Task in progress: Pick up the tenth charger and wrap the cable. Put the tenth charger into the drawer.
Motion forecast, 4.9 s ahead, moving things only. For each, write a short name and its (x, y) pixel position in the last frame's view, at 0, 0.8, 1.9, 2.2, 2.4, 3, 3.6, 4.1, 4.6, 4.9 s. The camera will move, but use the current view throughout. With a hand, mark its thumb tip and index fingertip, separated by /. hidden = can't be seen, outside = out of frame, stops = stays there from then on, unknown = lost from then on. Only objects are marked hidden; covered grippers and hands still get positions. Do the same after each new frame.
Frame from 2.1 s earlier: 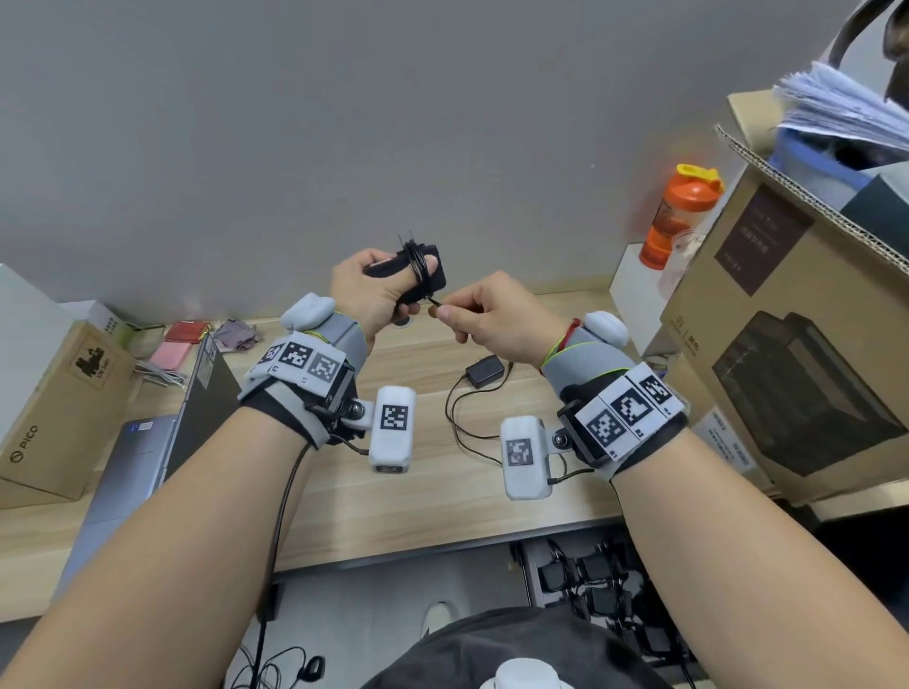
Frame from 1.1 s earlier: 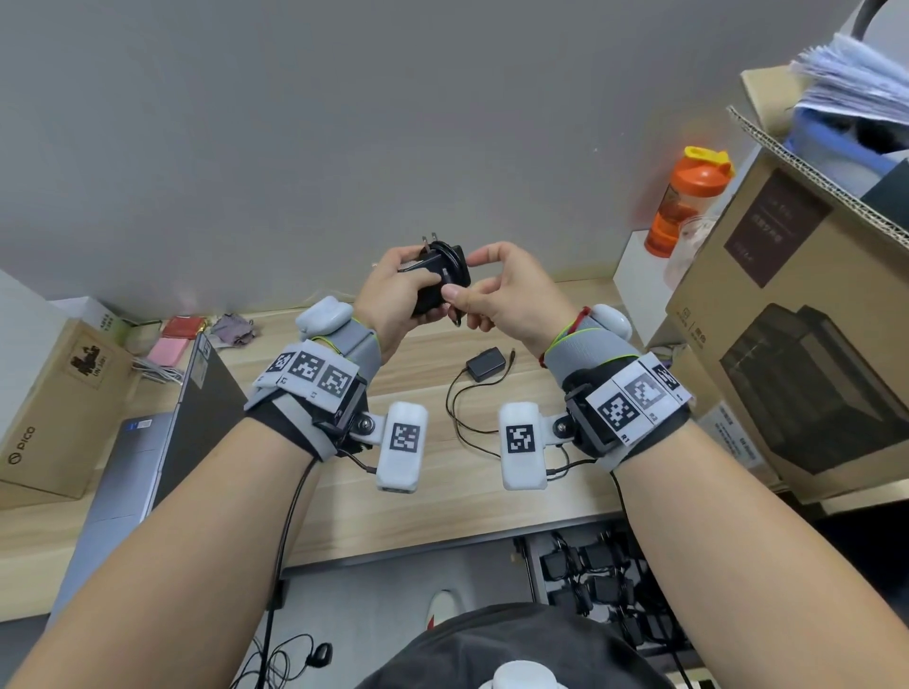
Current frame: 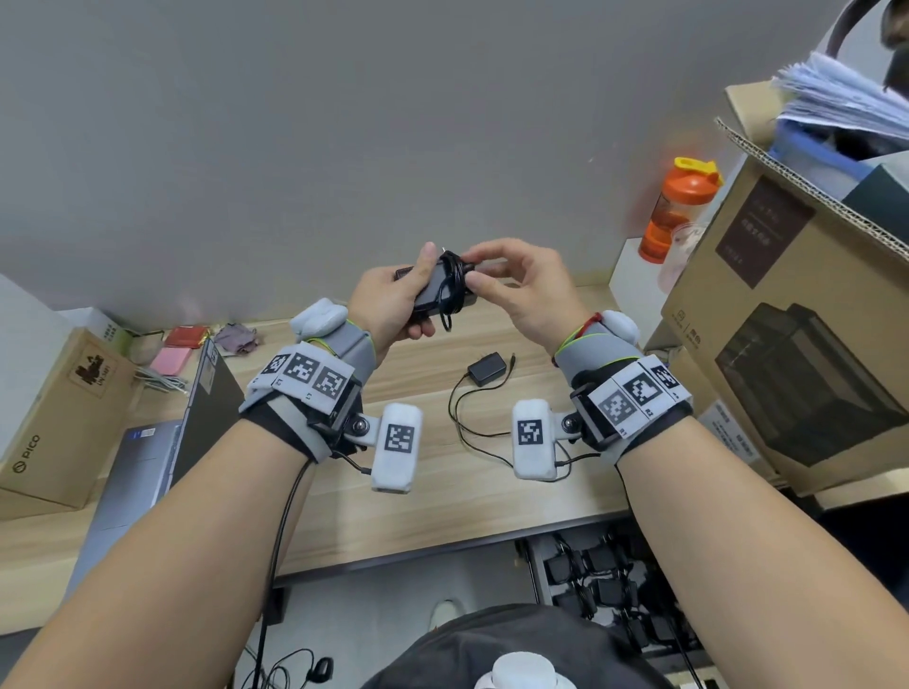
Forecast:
black charger with cable: (442, 286) (448, 319) (575, 462) (609, 546) (609, 578) (586, 531) (572, 526) hidden hidden hidden
left hand: (434, 240)/(444, 288) (461, 323)/(459, 309) (572, 480)/(557, 453) (590, 550)/(582, 545) (579, 584)/(572, 587) (561, 587)/(526, 560) (548, 594)/(531, 561) (559, 583)/(559, 570) (539, 502)/(542, 494) (486, 450)/(478, 444)
right hand: (465, 277)/(464, 262) (477, 280)/(479, 295) (575, 467)/(578, 458) (613, 555)/(613, 537) (613, 584)/(612, 564) (573, 538)/(580, 539) (561, 529)/(569, 530) (576, 550)/(577, 541) (579, 501)/(579, 503) (519, 427)/(518, 421)

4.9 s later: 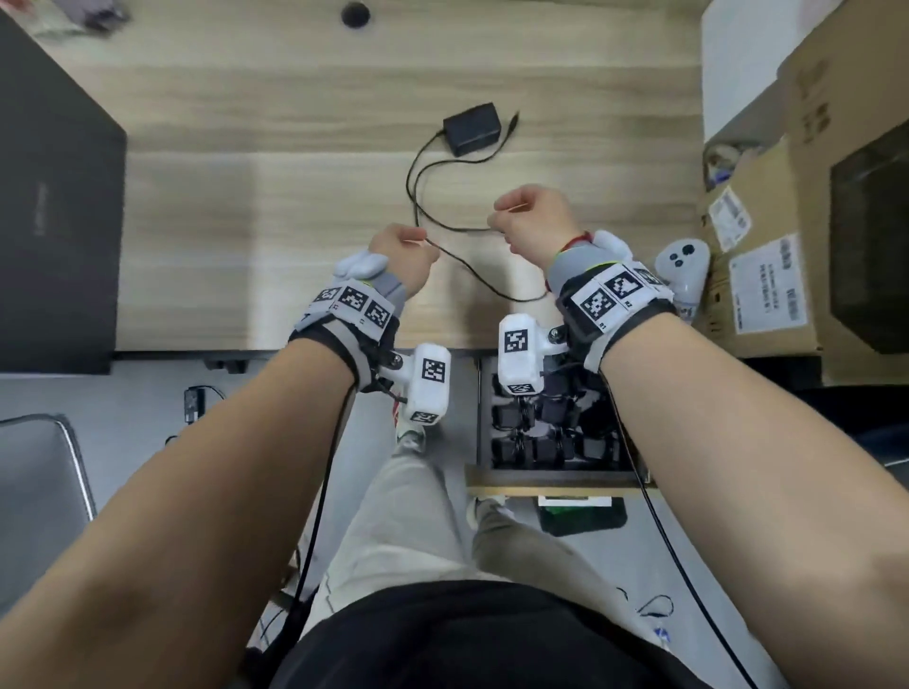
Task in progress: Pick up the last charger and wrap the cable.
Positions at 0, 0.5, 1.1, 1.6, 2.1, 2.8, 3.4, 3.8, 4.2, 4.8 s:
black charger with cable: (472, 128) (463, 116) (404, 112) outside outside outside outside outside outside outside
left hand: (436, 244)/(429, 233) (370, 197)/(355, 185) (415, 105)/(411, 130) outside outside outside unknown
right hand: (488, 219)/(490, 211) (436, 131)/(459, 105) (375, 142)/(397, 82) (378, 32)/(405, 50) outside outside outside outside outside outside

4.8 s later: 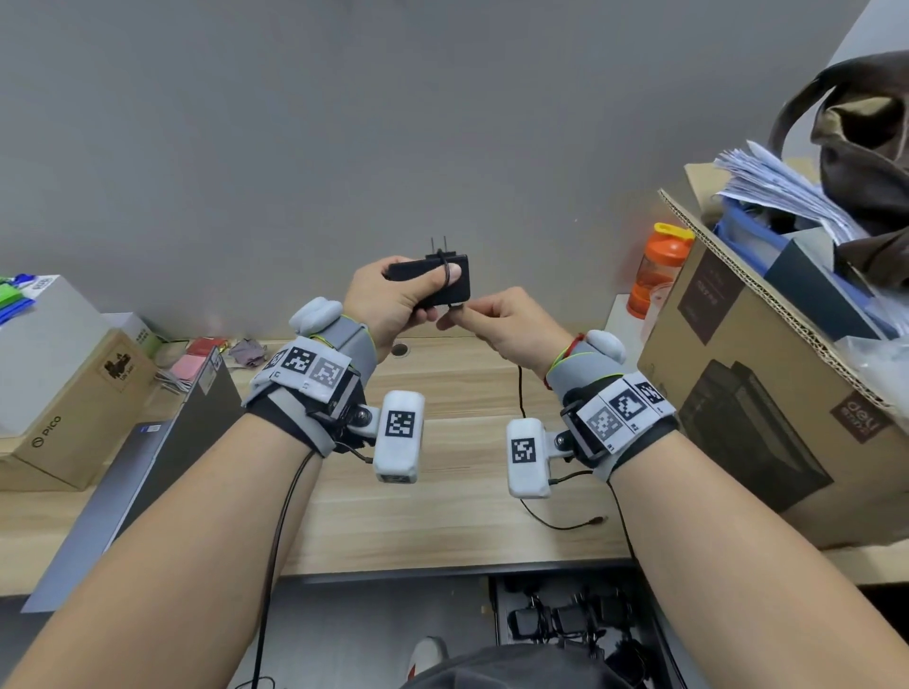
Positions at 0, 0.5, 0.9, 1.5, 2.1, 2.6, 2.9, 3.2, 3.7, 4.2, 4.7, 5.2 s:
black charger with cable: (432, 280) (436, 313) (459, 300) (419, 278) (456, 312) (428, 263) (413, 269) (413, 295) (451, 284) (415, 243) (422, 278) (439, 287)
left hand: (453, 267)/(431, 273) (462, 317)/(435, 308) (496, 300)/(464, 292) (444, 271)/(418, 271) (489, 319)/(459, 303) (447, 253)/(429, 258) (432, 256)/(414, 264) (439, 295)/(412, 290) (471, 286)/(445, 279) (437, 232)/(418, 238) (446, 284)/(419, 276) (472, 280)/(460, 275)
right hand: (452, 306)/(448, 327) (466, 269)/(469, 292) (483, 259)/(488, 290) (443, 302)/(442, 320) (474, 258)/(482, 278) (453, 283)/(446, 307) (434, 306)/(429, 322) (445, 280)/(446, 292) (471, 242)/(470, 270) (444, 299)/(430, 321) (448, 288)/(449, 298) (464, 263)/(464, 248)

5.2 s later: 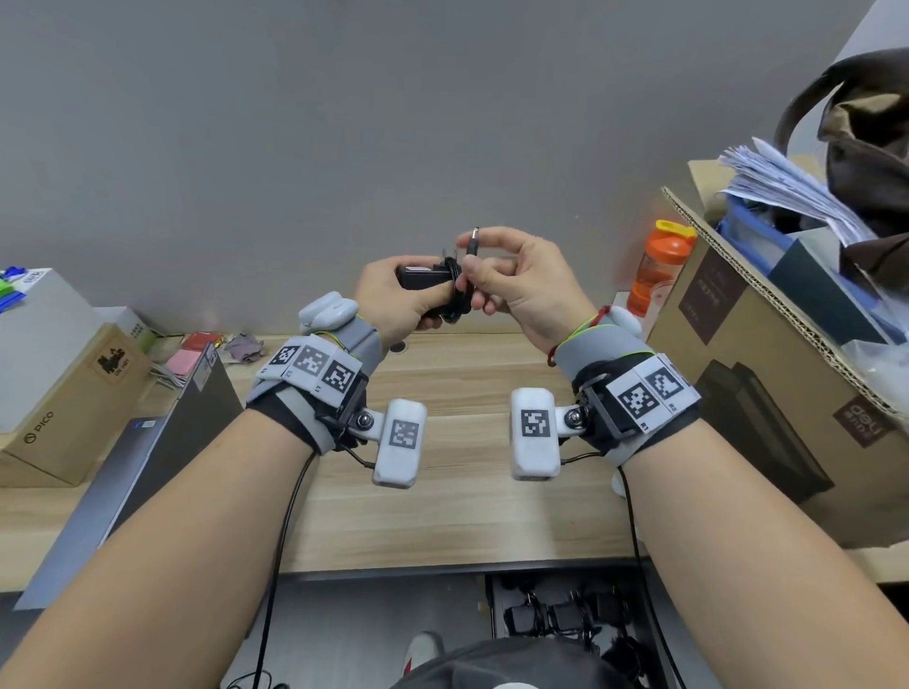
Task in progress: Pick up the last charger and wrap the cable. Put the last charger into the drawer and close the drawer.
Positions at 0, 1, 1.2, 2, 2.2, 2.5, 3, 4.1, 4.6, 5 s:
black charger with cable: (438, 286) (452, 275) (453, 274) (443, 298) (448, 302) (458, 317) (479, 336) (569, 635) (583, 572) (579, 575)
left hand: (472, 279)/(459, 273) (458, 269)/(447, 262) (453, 268)/(448, 266) (437, 252)/(435, 292) (442, 267)/(441, 297) (457, 286)/(456, 308) (473, 304)/(470, 330) (555, 662)/(536, 636) (522, 658)/(513, 648) (522, 650)/(512, 644)
right hand: (463, 261)/(464, 246) (460, 282)/(483, 283) (465, 270)/(486, 271) (491, 262)/(491, 264) (496, 257)/(497, 261) (485, 267)/(499, 266) (498, 298)/(488, 325) (575, 639)/(582, 623) (570, 574)/(583, 576) (563, 572)/(580, 577)

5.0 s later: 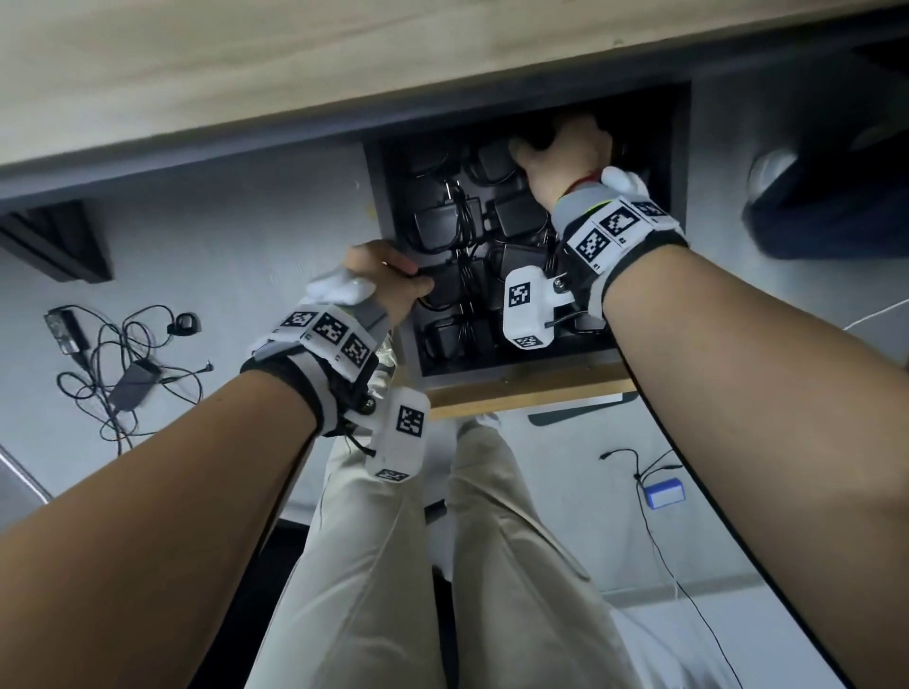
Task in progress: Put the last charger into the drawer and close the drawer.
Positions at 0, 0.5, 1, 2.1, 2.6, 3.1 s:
dark drawer with wooden front: (523, 253) (523, 253) (526, 244) hidden hidden (498, 78)
left hand: (434, 276)/(414, 273) (454, 316)/(435, 317) (478, 366)/(466, 397) (455, 191)/(419, 126) (462, 199)/(437, 135) (455, 258)/(422, 197)
right hand: (517, 134)/(548, 140) (548, 288)/(552, 296) (565, 339)/(570, 360) (548, 156)/(602, 98) (555, 166)/(614, 99) (520, 218)/(577, 176)

